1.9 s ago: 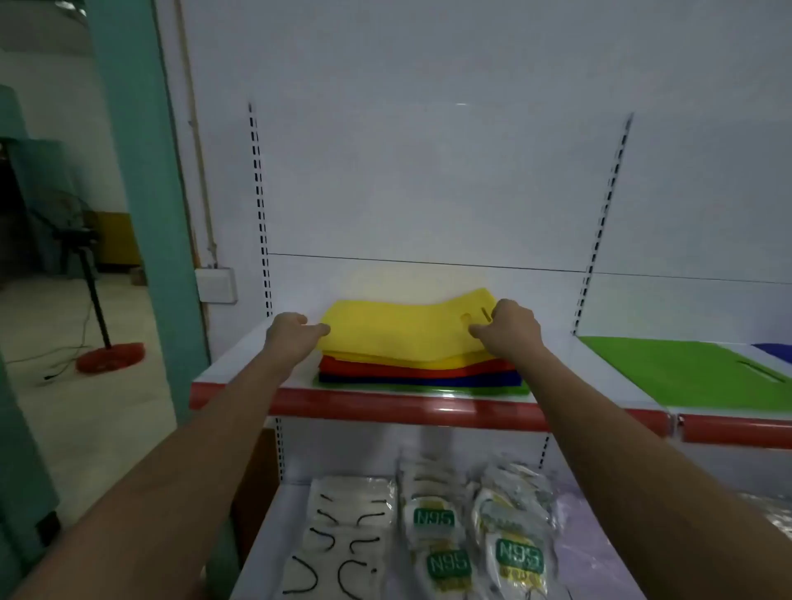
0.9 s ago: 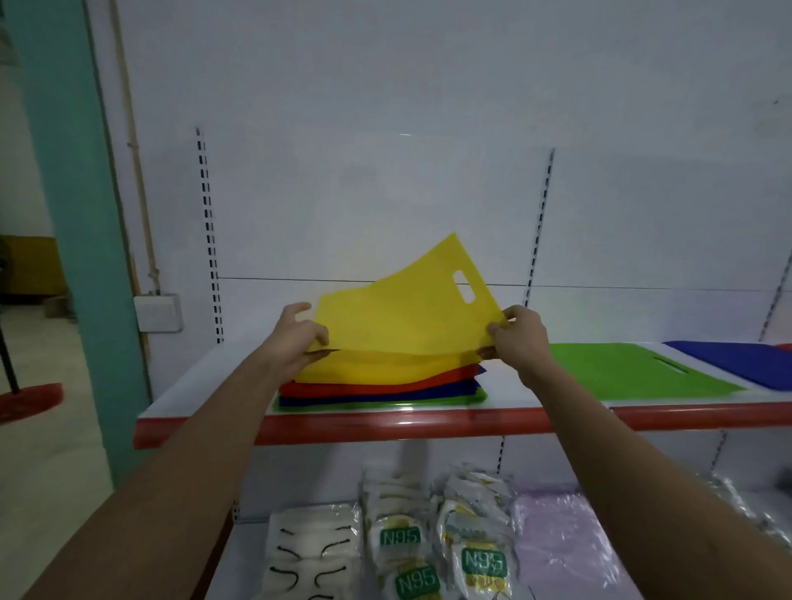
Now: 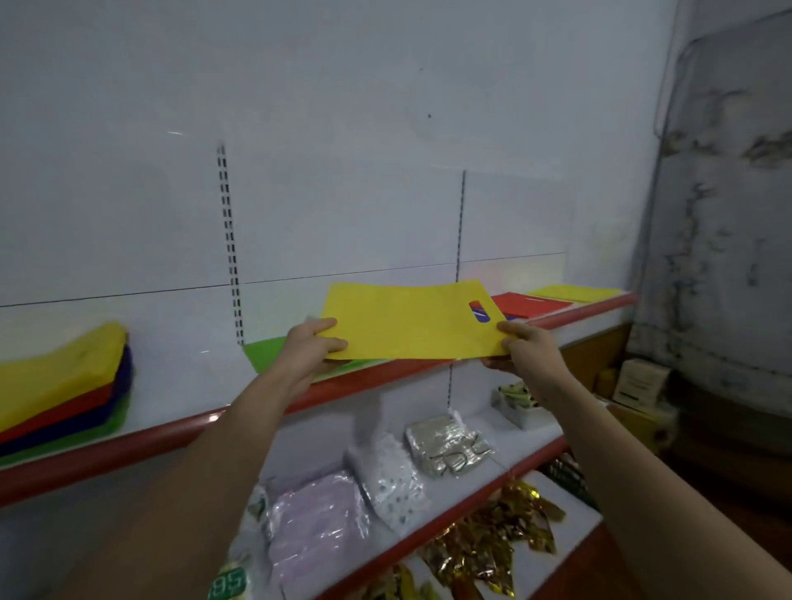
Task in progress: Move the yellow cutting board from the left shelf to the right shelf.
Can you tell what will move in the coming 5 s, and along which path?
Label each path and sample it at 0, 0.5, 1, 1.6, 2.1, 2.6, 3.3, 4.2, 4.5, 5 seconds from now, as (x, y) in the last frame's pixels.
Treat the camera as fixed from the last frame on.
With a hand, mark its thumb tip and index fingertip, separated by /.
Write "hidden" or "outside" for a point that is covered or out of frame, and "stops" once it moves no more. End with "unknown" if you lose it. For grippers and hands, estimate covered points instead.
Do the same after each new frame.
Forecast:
yellow flat bag with cut-out handle: (411, 322) (555, 328) (602, 310) (641, 301) (610, 286) (590, 288) (612, 283) hidden hidden hidden
left hand: (346, 345)/(337, 322) (503, 345)/(485, 326) (565, 323)/(546, 309) (614, 311)/(595, 304) (597, 294)/(577, 288) (581, 299)/(566, 296) (601, 285)/(586, 282) (657, 360)/(655, 374) (692, 437)/(697, 452) (545, 516)/(541, 547)
right hand: (508, 348)/(497, 332) (645, 358)/(637, 341) (680, 331)/(672, 320) (695, 304)/(687, 299) (649, 285)/(639, 280) (615, 288)/(607, 284) (616, 276)/(610, 277) (641, 342)/(631, 349) (647, 405)/(632, 413) (501, 471)/(493, 480)

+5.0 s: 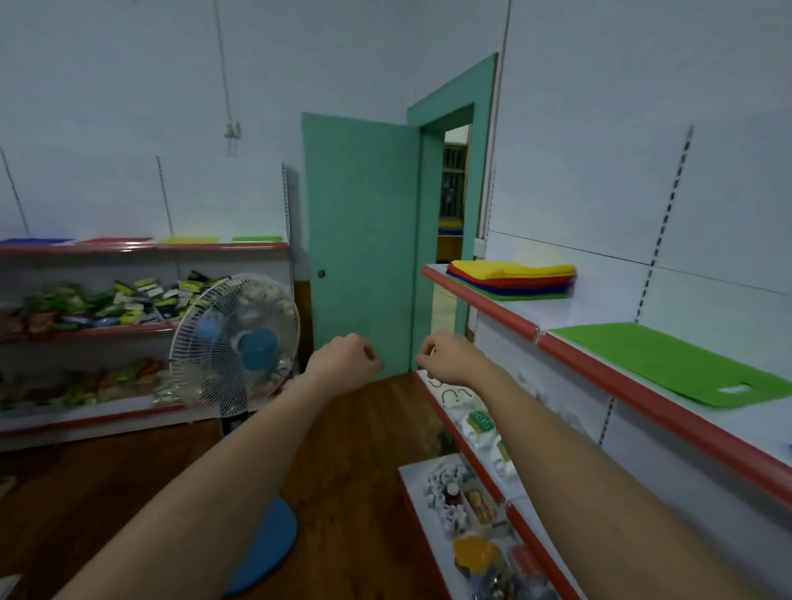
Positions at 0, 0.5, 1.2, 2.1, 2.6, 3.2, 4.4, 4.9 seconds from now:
yellow flat bag with cut-out handle: (511, 268) (511, 268) (511, 268) (500, 272) (505, 270) (509, 253) (626, 352) outside
left hand: (383, 360)/(376, 366) (399, 298)/(395, 302) (427, 255)/(430, 258) (467, 263)/(469, 261) (472, 266)/(470, 265) (470, 253)/(481, 237) (565, 319)/(603, 306) (725, 479)/outside
right hand: (418, 356)/(424, 367) (421, 302)/(425, 311) (453, 254)/(451, 257) (512, 271)/(525, 275) (521, 271)/(526, 269) (519, 261)/(526, 254) (551, 378)/(598, 377) outside

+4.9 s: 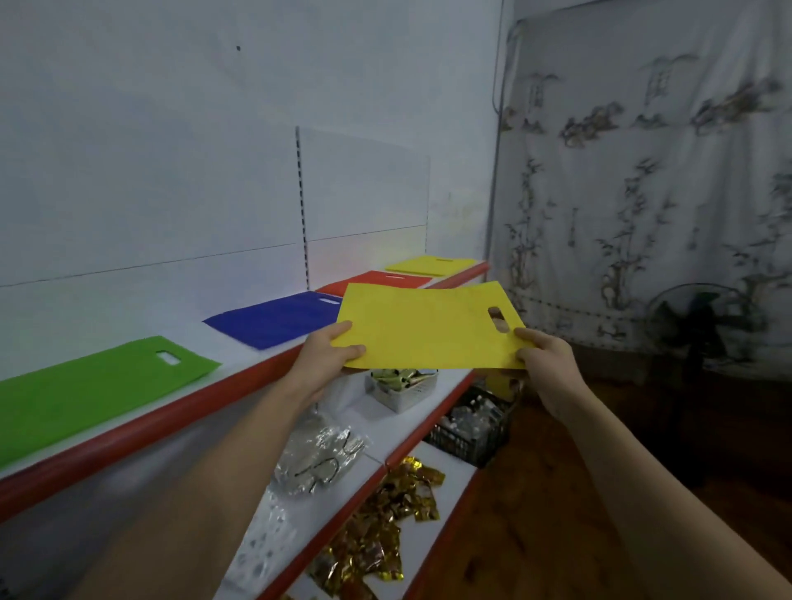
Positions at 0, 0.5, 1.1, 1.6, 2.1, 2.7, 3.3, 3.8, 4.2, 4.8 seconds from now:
yellow flat bag with cut-out handle: (428, 327) (474, 301) (483, 279) (451, 260) (436, 265) (434, 266) (434, 266) hidden hidden hidden
left hand: (364, 350)/(347, 324) (435, 311)/(423, 294) (467, 286)/(449, 274) (446, 266)/(430, 260) (440, 264)/(420, 260) (446, 263)/(433, 258) (486, 282)/(483, 287) (506, 332)/(501, 342) (504, 406)/(504, 414) (215, 544)/(184, 580)
right hand: (525, 355)/(518, 332) (546, 315)/(541, 303) (538, 282)/(531, 275) (493, 254)/(487, 250) (468, 255)/(463, 252) (465, 247)/(459, 248) (483, 274)/(482, 283) (490, 325)/(484, 333) (482, 396)/(475, 405) (180, 513)/(178, 530)

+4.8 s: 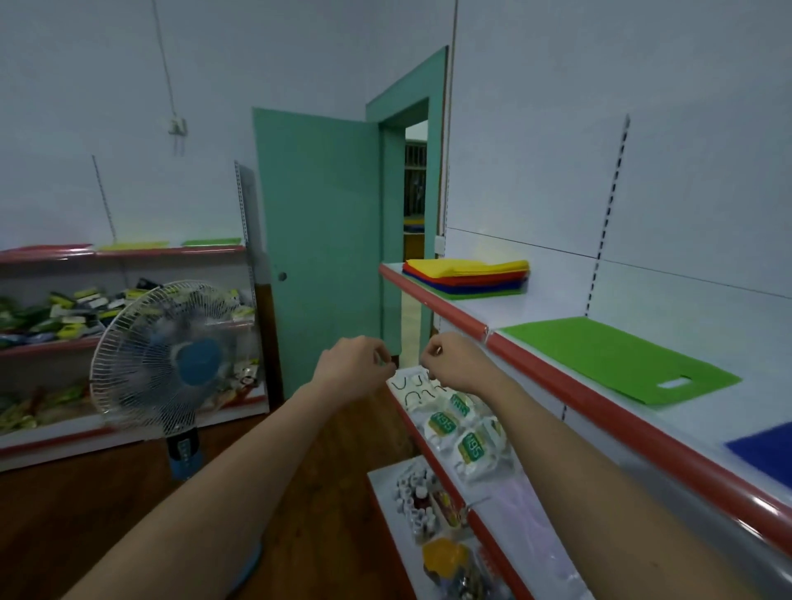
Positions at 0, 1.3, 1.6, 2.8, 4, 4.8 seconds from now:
yellow flat bag with cut-out handle: (467, 267) (467, 267) (457, 271) (462, 261) (476, 279) outside
left hand: (395, 361)/(390, 360) (407, 250)/(409, 250) (419, 259)/(423, 255) (431, 256)/(434, 254) (441, 276)/(465, 259) (648, 539)/(764, 518)
right hand: (421, 354)/(425, 366) (452, 248)/(451, 248) (464, 265)/(470, 268) (465, 263)/(469, 254) (448, 308)/(471, 292) unknown

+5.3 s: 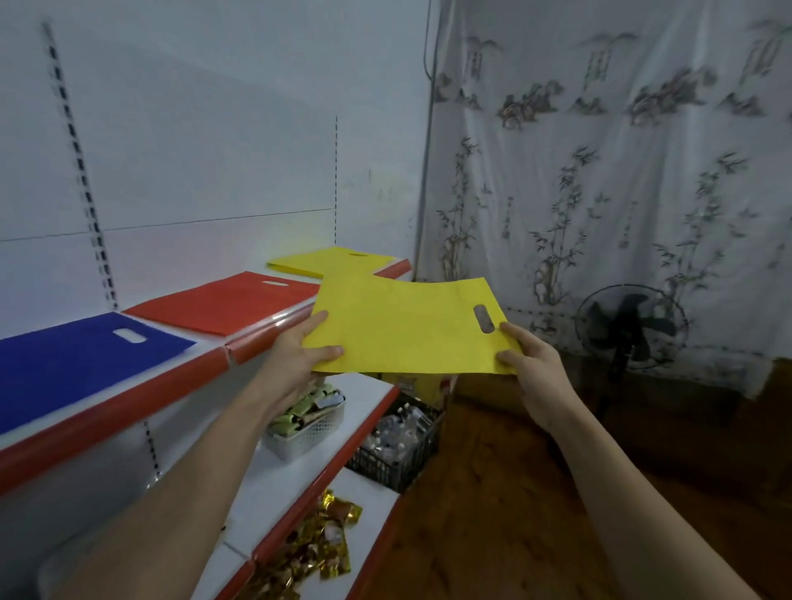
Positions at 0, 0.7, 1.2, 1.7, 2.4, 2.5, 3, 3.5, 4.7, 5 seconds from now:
yellow flat bag with cut-out handle: (408, 327) (411, 272) (349, 259) (331, 267) (340, 262) stops
left hand: (343, 352)/(328, 315) (397, 280)/(370, 264) (348, 265)/(318, 254) (348, 268)/(314, 263) (356, 259)/(346, 264) (356, 267)/(346, 272) (374, 405)/(359, 428) unknown
right hand: (501, 353)/(501, 324) (476, 272)/(473, 260) (399, 245)/(394, 237) (375, 256)/(369, 250) (356, 250)/(360, 258) (354, 259)/(359, 266) (364, 394)/(366, 392) unknown

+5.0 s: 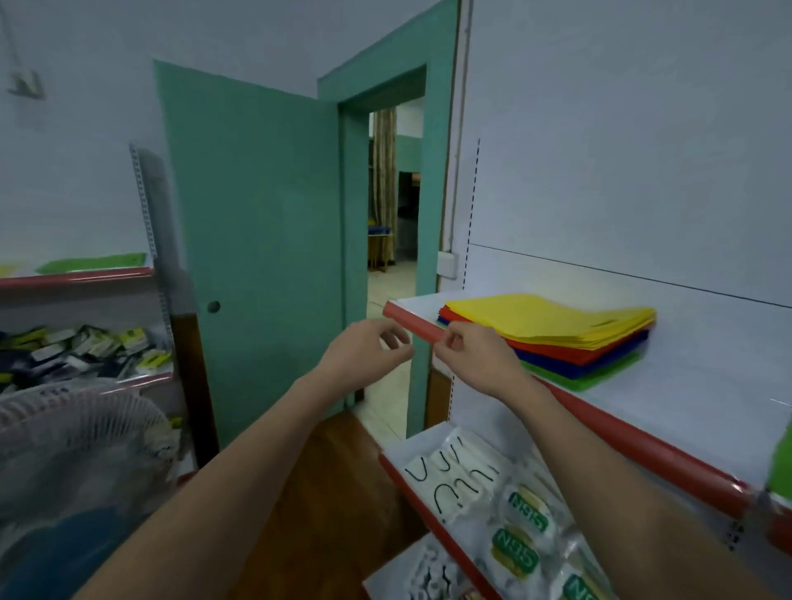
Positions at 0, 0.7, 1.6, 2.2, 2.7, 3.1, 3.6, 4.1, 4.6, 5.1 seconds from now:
yellow flat bag with cut-out handle: (547, 319) (547, 319) (552, 328) (555, 309) (589, 310) (708, 368) hidden hidden hidden hidden
left hand: (416, 344)/(412, 342) (460, 284)/(464, 281) (484, 306)/(479, 305) (480, 288)/(476, 287) (499, 291)/(517, 268) (580, 327)/(603, 302) outside unknown
right hand: (432, 345)/(441, 355) (555, 299)/(555, 298) (593, 334)/(625, 321) (595, 318)/(590, 309) (623, 337)/(642, 321) (745, 446)/outside unknown

